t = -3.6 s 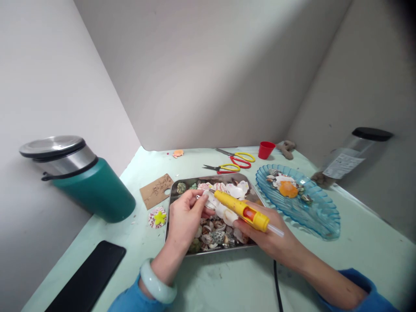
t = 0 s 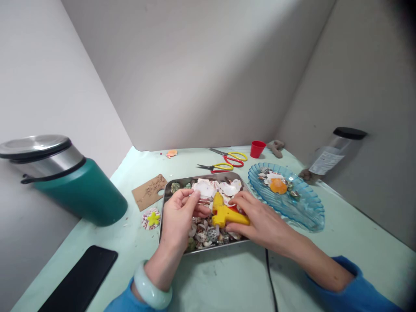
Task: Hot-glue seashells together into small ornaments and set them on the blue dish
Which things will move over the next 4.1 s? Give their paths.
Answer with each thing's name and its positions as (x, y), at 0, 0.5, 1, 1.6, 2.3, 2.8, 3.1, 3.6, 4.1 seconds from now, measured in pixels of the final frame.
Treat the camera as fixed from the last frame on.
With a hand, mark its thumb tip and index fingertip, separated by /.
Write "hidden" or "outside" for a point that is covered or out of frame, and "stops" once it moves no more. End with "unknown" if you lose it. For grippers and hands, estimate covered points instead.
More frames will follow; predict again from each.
white seashell ornament with metal clip: (204, 190) (214, 195) (217, 197) (214, 205) (214, 205) (215, 203) (217, 205) stops
left hand: (203, 190)/(197, 194) (211, 195)/(209, 197) (210, 195)/(205, 197) (209, 195)/(206, 198) (211, 194)/(207, 191) (216, 200)/(212, 212) (218, 200)/(215, 211) (219, 202)/(219, 211) (219, 201)/(219, 212)
right hand: (232, 223)/(230, 209) (222, 197)/(227, 210) (227, 199)/(233, 212) (222, 206)/(229, 222) (222, 207)/(230, 222) (221, 205)/(226, 209) (226, 200)/(227, 207) (227, 202)/(234, 211) (228, 203)/(235, 213)

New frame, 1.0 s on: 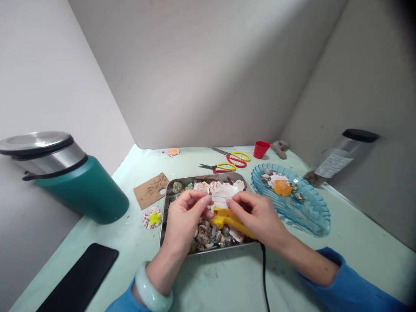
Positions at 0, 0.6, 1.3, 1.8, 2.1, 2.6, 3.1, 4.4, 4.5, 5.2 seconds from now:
white seashell ornament with metal clip: (220, 198) (217, 207) (217, 206) (217, 205) (219, 206) (221, 208) (220, 208) (217, 208) stops
left hand: (213, 196)/(207, 198) (212, 197)/(208, 199) (214, 195)/(210, 192) (219, 201)/(214, 214) (221, 202)/(218, 213) (222, 203)/(222, 213) (222, 202)/(221, 214) (221, 204)/(220, 203) (220, 204)/(219, 204) (220, 202)/(219, 207)
right hand: (230, 201)/(236, 214) (225, 208)/(232, 224) (225, 209)/(233, 224) (224, 207)/(228, 211) (229, 202)/(230, 209) (231, 204)/(237, 213) (231, 205)/(238, 215) (230, 208)/(233, 220) stops

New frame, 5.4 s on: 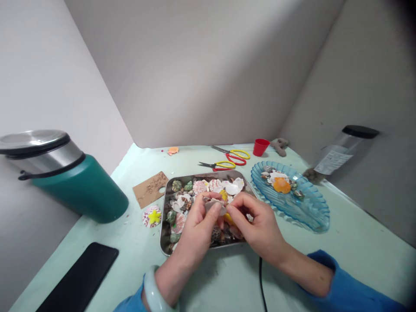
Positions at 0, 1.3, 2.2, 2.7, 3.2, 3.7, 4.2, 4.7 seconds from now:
left hand: (222, 202)/(220, 200) (220, 202)/(220, 204) (220, 201)/(221, 206) (221, 201)/(221, 207) (219, 201)/(221, 207) (220, 201)/(221, 209) (219, 200)/(220, 209) (225, 203)/(221, 203)

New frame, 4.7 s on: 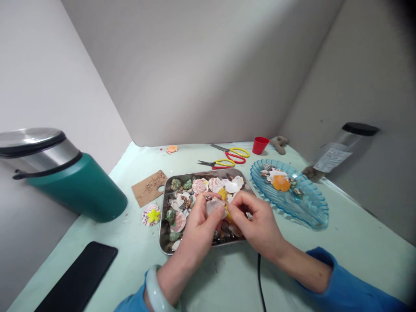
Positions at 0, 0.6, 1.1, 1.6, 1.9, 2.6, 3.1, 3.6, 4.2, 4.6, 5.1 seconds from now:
left hand: (225, 201)/(221, 201) (212, 196)/(219, 205) (215, 197)/(219, 200) (223, 199)/(218, 206) (222, 199)/(218, 208) (222, 203)/(225, 205) (220, 206)/(225, 213) (224, 210)/(227, 206) (218, 209)/(228, 200) (223, 207)/(219, 211) (223, 208)/(223, 206)
right hand: (231, 205)/(236, 218) (229, 207)/(236, 220) (230, 205)/(235, 218) (230, 202)/(234, 214) (229, 205)/(234, 218) (230, 205)/(232, 216) (229, 211)/(232, 223) (229, 205)/(228, 214) (231, 203)/(226, 203) (231, 205)/(227, 206) (228, 203)/(228, 211)

